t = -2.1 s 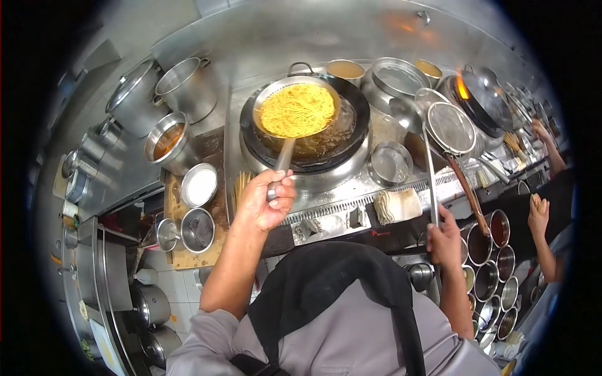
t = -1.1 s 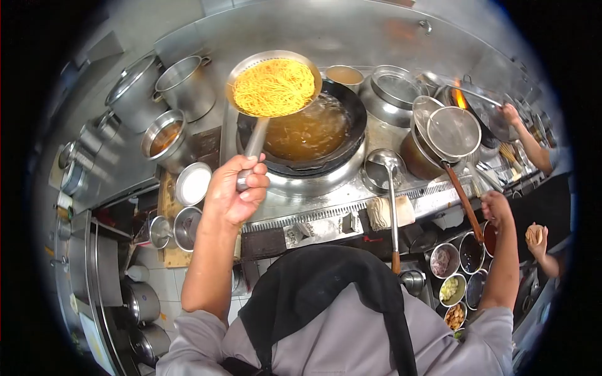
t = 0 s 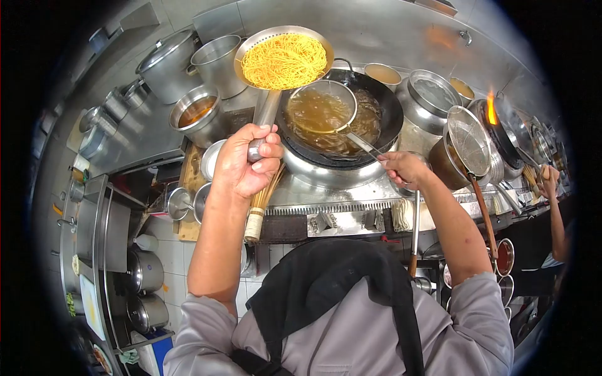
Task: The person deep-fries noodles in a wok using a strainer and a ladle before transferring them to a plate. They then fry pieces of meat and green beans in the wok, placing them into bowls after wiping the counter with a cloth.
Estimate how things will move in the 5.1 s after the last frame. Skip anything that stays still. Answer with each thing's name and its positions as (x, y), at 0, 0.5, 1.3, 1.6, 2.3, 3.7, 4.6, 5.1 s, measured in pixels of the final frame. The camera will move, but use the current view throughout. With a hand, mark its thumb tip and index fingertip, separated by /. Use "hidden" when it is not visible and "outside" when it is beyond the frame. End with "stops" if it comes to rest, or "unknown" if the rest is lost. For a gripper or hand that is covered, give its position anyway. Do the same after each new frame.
perforated steel strainer: (284, 60) (293, 62) (293, 66) (295, 67) (311, 80) (329, 114) (327, 104) (366, 107)
yellow noodles: (284, 61) (295, 64) (296, 69) (299, 70) (322, 81) (330, 114) (323, 86) (374, 105)
steel ladle with wooden grip: (417, 209) (417, 209) (417, 209) (417, 209) (417, 209) (425, 193) (381, 70) (420, 82)
fine mesh skimmer with wire handle: (322, 107) (339, 105) (351, 117) (320, 119) (470, 141) stops
left hand: (262, 127)/(276, 128) (265, 130)/(281, 129) (271, 133)/(285, 134) (271, 135)/(286, 135) (279, 149)/(295, 148) (305, 206)/(313, 192) (301, 185)/(311, 173) (349, 188)/(355, 176)
right hand: (383, 165)/(378, 160) (414, 175)/(406, 170) (431, 166)/(424, 161) (402, 178)/(394, 174) (447, 179)/(445, 169) (421, 246)/(424, 235) (405, 143)/(396, 125) (441, 153)/(428, 134)

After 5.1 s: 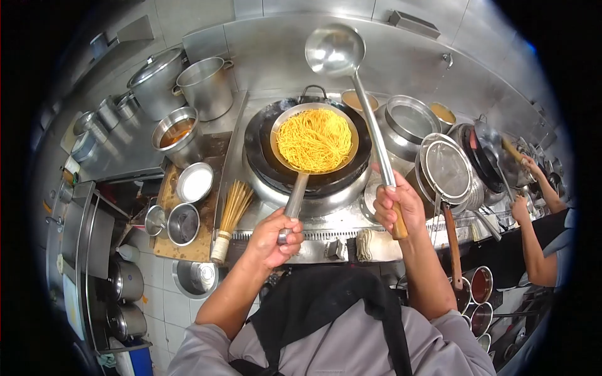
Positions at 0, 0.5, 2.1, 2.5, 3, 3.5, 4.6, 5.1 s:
perforated steel strainer: (314, 140) (291, 5) (377, 119) outside hidden hidden (384, 172) (386, 166)
yellow noodles: (314, 140) (380, 17) (430, 266) hidden hidden outside stops
steel ladle with wooden grip: (369, 113) (446, 167) (390, 251) (390, 251) (390, 251) (390, 251) (390, 251) (399, 240)
left hand: (292, 221)/(301, 209) (293, 31)/(316, 45) (298, 275)/(299, 279) unknown
right hand: (388, 187)/(377, 166) (442, 247)/(439, 222) outside outside outside outside (352, 365)/(375, 357) (363, 304)/(375, 292)

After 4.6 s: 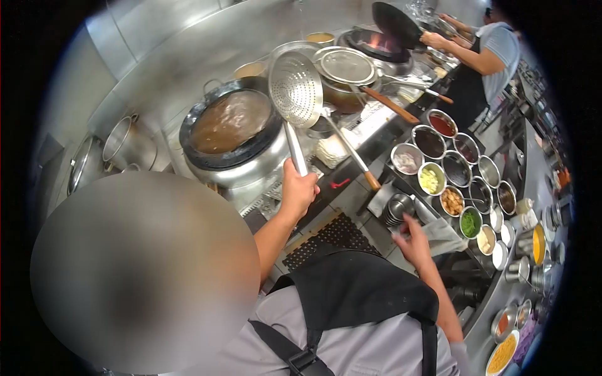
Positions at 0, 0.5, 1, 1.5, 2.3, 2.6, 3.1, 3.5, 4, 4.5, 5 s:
perforated steel strainer: (295, 90) (297, 91) (315, 117) stops
steel ladle with wooden grip: (345, 142) (343, 124) (339, 144) stops
steel mixing bowl: (503, 324) (503, 324) (503, 324) (503, 324) (503, 324) (498, 302) (475, 260) (396, 170) (232, 188) (207, 189) (212, 190)
small steel bowl: (523, 313) (523, 313) (523, 313) (523, 313) (524, 314) (517, 312) (499, 308) (382, 243) (246, 254) (230, 255) (244, 253)
red-skinned pork block: (502, 324) (502, 324) (502, 324) (502, 324) (502, 324) (497, 304) (475, 263) (396, 176) (230, 194) (207, 191) (213, 192)
browned meat piece: (522, 315) (522, 315) (522, 315) (522, 315) (523, 314) (516, 312) (499, 308) (382, 248) (228, 268) (208, 158) (221, 138)
green beans: hidden hidden hidden hidden (523, 323) (518, 320) (479, 292) (393, 233) (233, 246) (230, 251) (242, 248)
left hand: (315, 175)/(304, 161) (307, 147)/(298, 138) (339, 151)/(353, 162) (405, 256)/(402, 259) (505, 300)/(501, 300) (496, 294)/(497, 293) (462, 263)/(461, 259) (371, 184)/(370, 180) (220, 208)/(219, 210) (195, 217)/(195, 216) (204, 228)/(202, 224)
right hand: (394, 237)/(405, 216) (354, 179)/(355, 166) (369, 192)/(377, 171) (475, 347)/(476, 345) (515, 317)/(517, 317) (508, 323)/(509, 322) (491, 328)/(494, 324) (409, 267)/(408, 260) (251, 271)/(235, 251) (229, 164)/(210, 147) (246, 115)/(246, 103)

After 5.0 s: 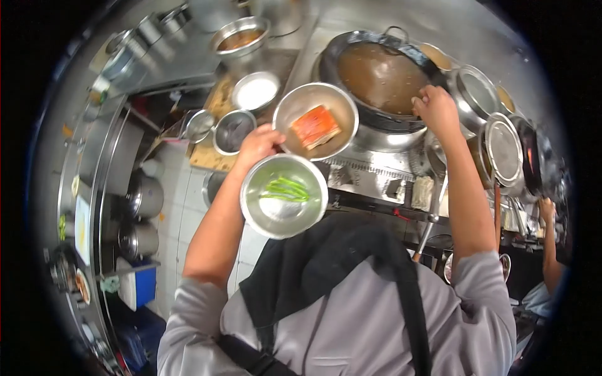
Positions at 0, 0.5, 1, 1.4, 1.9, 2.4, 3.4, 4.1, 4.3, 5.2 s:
steel mixing bowl: (315, 121) (313, 111) (306, 135) (328, 143) (353, 158) (298, 150) (340, 199) outside outside outside
small steel bowl: (283, 196) (326, 185) (377, 180) stops
red-skinned pork block: (315, 127) (317, 113) (312, 136) (329, 146) (337, 166) (366, 75) (389, 77) stops
browned meat piece: (386, 105) (399, 95) stops
green beans: (286, 190) (326, 181) (378, 183) stops
left hand: (274, 143)/(276, 139) (287, 126)/(287, 122) (281, 144)/(282, 141) (300, 146)/(303, 142) (318, 160)/(313, 159) (272, 169)/(274, 166) (301, 200)/(298, 199) outside outside (336, 357)/(339, 353)
right hand: (414, 103)/(424, 93) (350, 195)/(347, 190) (387, 205)/(384, 206) (338, 160)/(339, 135) (348, 173)/(332, 150) (367, 81)/(375, 53) (511, 327)/(534, 317) outside outside outside

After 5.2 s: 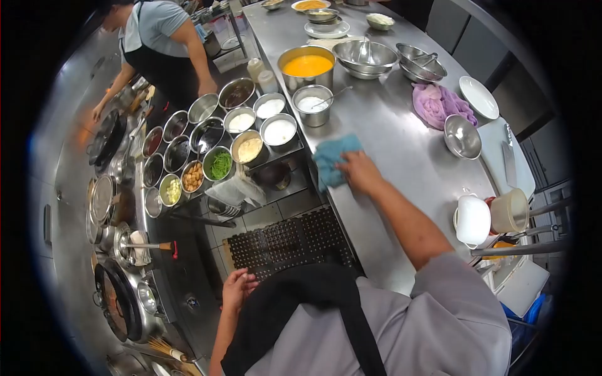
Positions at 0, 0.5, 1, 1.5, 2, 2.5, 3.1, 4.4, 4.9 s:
fine mesh skimmer with wire handle: (102, 200) (102, 200) (102, 200) (102, 200) (100, 199) (72, 276) (98, 311) (105, 318) (100, 329)
steel mixing bowl: (462, 137) (459, 141) (380, 144) (361, 139) stops
blue cloth: (336, 160) (421, 245) stops
left hand: (245, 274)/(247, 270) (222, 291)/(223, 289) (233, 332)/(234, 332) (126, 279)/(127, 275) (99, 226)/(108, 222) (101, 292)/(98, 293) (118, 321)/(116, 323) (129, 336)/(126, 335) (131, 342)/(128, 343)
right hand: (351, 174)/(341, 167) (457, 158)/(463, 151) (376, 146)/(381, 140) (261, 265)/(257, 253) (183, 233)/(180, 228) (161, 245)/(161, 240) (174, 251)/(176, 244) (210, 241)/(211, 234) (144, 289)/(149, 288)

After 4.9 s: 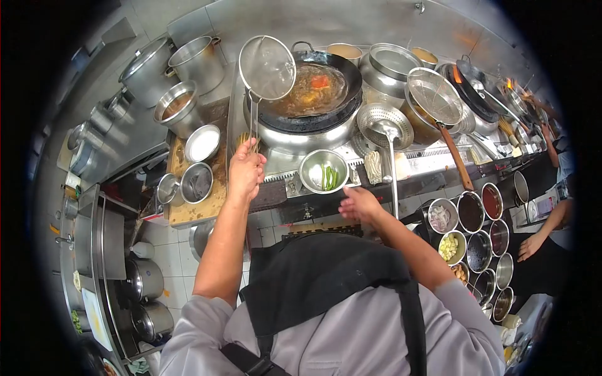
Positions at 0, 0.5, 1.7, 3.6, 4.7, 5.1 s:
fine mesh skimmer with wire handle: (267, 68) (283, 74) (287, 83) hidden (282, 91) (290, 86)
small steel bowl: (324, 172) (341, 92) (408, 209) outside hidden hidden
green beans: (329, 178) (351, 97) (291, 81) hidden (282, 86) (291, 81)
steel bowl of raw meat slices: hidden hidden hidden outside (427, 274) (398, 188)
left hand: (259, 158)/(254, 140) (267, 180)/(266, 157) (289, 208)/(291, 207) (362, 364)/(369, 362) (280, 132)/(279, 132) (309, 166)/(318, 173)
right hand: (346, 192)/(345, 195) (362, 101)/(361, 100) (428, 229)/(427, 233) outside (432, 306)/(430, 306) (417, 217)/(412, 211)

